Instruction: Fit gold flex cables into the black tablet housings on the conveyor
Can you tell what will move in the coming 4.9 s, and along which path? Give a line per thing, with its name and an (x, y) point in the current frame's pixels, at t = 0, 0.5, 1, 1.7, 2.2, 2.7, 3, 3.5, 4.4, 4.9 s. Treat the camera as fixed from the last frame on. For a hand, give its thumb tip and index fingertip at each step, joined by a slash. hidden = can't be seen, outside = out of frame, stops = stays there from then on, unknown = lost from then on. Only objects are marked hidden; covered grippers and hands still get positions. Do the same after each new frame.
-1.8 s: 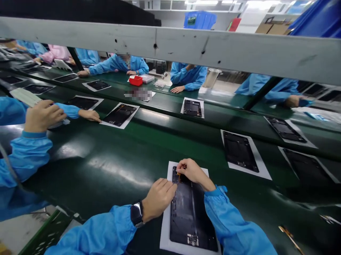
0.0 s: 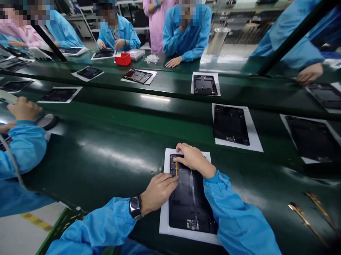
small orange pry tool: hidden hidden hidden (185, 158) (187, 179) (182, 182) (179, 183) (174, 186) (173, 184) hidden
left hand: (176, 186)/(178, 185) (177, 187)/(179, 184) (177, 186)/(179, 184) (177, 188)/(179, 179) (172, 192)/(177, 187) (171, 185)/(177, 175) (171, 188)/(174, 170) (174, 200)/(175, 168) (174, 200)/(175, 170) (173, 197)/(175, 169)
right hand: (175, 159)/(178, 152) (176, 159)/(179, 152) (175, 159)/(179, 152) (188, 153)/(181, 156) (190, 177)/(189, 177) (182, 187)/(180, 187) (177, 187)/(177, 188) (176, 187)/(176, 188) (175, 185)/(175, 186) (172, 185)/(172, 186)

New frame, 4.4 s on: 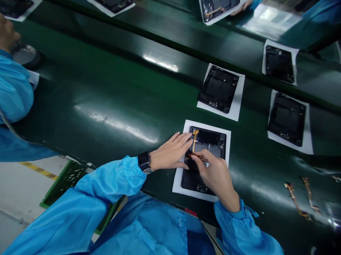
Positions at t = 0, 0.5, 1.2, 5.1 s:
black tablet housing on white sheet: (218, 89) (218, 89) (218, 89) (206, 169)
gold flex cable: (297, 202) (297, 202) (297, 202) (296, 219)
left hand: (188, 168)/(195, 141) (187, 165)/(195, 141) (187, 167)/(196, 141) (202, 158)/(193, 159)
right hand: (195, 156)/(193, 156) (191, 155)/(189, 156) (192, 157)/(189, 157) (333, 248)/(325, 229)

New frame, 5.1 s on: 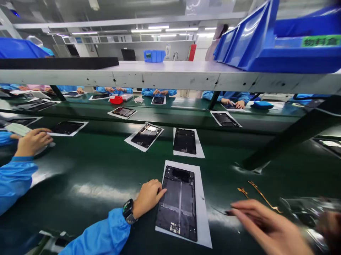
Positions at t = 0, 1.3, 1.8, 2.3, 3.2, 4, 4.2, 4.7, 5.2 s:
gold flex cable: (229, 213) (169, 178) (169, 179) (169, 179) (169, 179) (169, 180) stops
small orange pry tool: hidden hidden hidden hidden hidden (184, 177) (181, 178) (172, 183) (165, 187)
left hand: (165, 189)/(161, 193) (166, 187)/(169, 185) (166, 190)/(170, 189) (166, 189)/(170, 188) (166, 190)/(169, 188) (165, 195)/(167, 192) (161, 193)/(165, 188) (160, 197)/(162, 184) (160, 198)/(163, 186)
right hand: (233, 217)/(235, 209) (168, 172)/(173, 169) (171, 170)/(175, 169) (170, 170)/(175, 169) (170, 170)/(176, 169) (183, 172)/(185, 176) (178, 182)/(177, 184) (165, 188)/(164, 192) (165, 188)/(164, 190)

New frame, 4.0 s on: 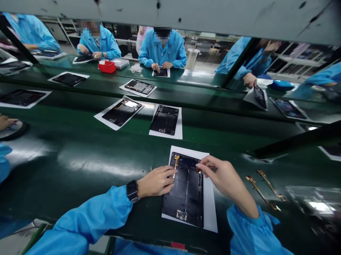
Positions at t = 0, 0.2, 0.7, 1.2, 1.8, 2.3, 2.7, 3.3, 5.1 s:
gold flex cable: (175, 168) (175, 169) (174, 168) (173, 169) (172, 169) (173, 166) (175, 166) (174, 167) (160, 112)
small orange pry tool: (198, 169) (194, 171) (182, 174) (173, 177) (172, 179) hidden hidden hidden hidden
left hand: (173, 185)/(175, 181) (169, 183)/(173, 178) (167, 187)/(169, 173) stops
right hand: (198, 164)/(199, 168) (189, 174)/(187, 175) (173, 178)/(171, 181) (174, 178)/(171, 180) (174, 180)/(172, 179) (171, 177)/(171, 180) stops

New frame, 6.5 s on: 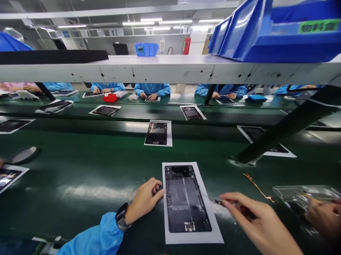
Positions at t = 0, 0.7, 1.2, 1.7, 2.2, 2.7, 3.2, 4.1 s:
gold flex cable: (218, 203) (169, 177) (170, 178) (170, 177) (170, 175) stops
left hand: (165, 191)/(165, 188) (170, 190)/(170, 194) (173, 191)/(175, 190) stops
right hand: (224, 203)/(220, 198) (170, 169)/(169, 170) (170, 172)/(172, 165) stops

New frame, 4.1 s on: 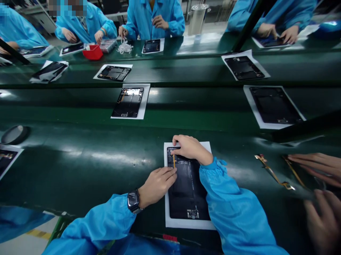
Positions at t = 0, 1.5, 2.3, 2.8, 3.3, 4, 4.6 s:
gold flex cable: (174, 162) (172, 168) stops
small orange pry tool: hidden (184, 175) (181, 176) (175, 177) (178, 172) (187, 168) (178, 177)
left hand: (174, 179)/(177, 176) (172, 188)/(177, 176) (168, 187)/(174, 169) (169, 190)/(173, 172) (168, 185)/(173, 180) (165, 186)/(175, 177) (165, 191)/(172, 182)
right hand: (173, 152)/(175, 146) (187, 173)/(185, 172) (183, 179)/(180, 176) (176, 180)/(175, 181) (181, 174)/(179, 173) (190, 170)/(189, 167) (181, 180)/(177, 177)

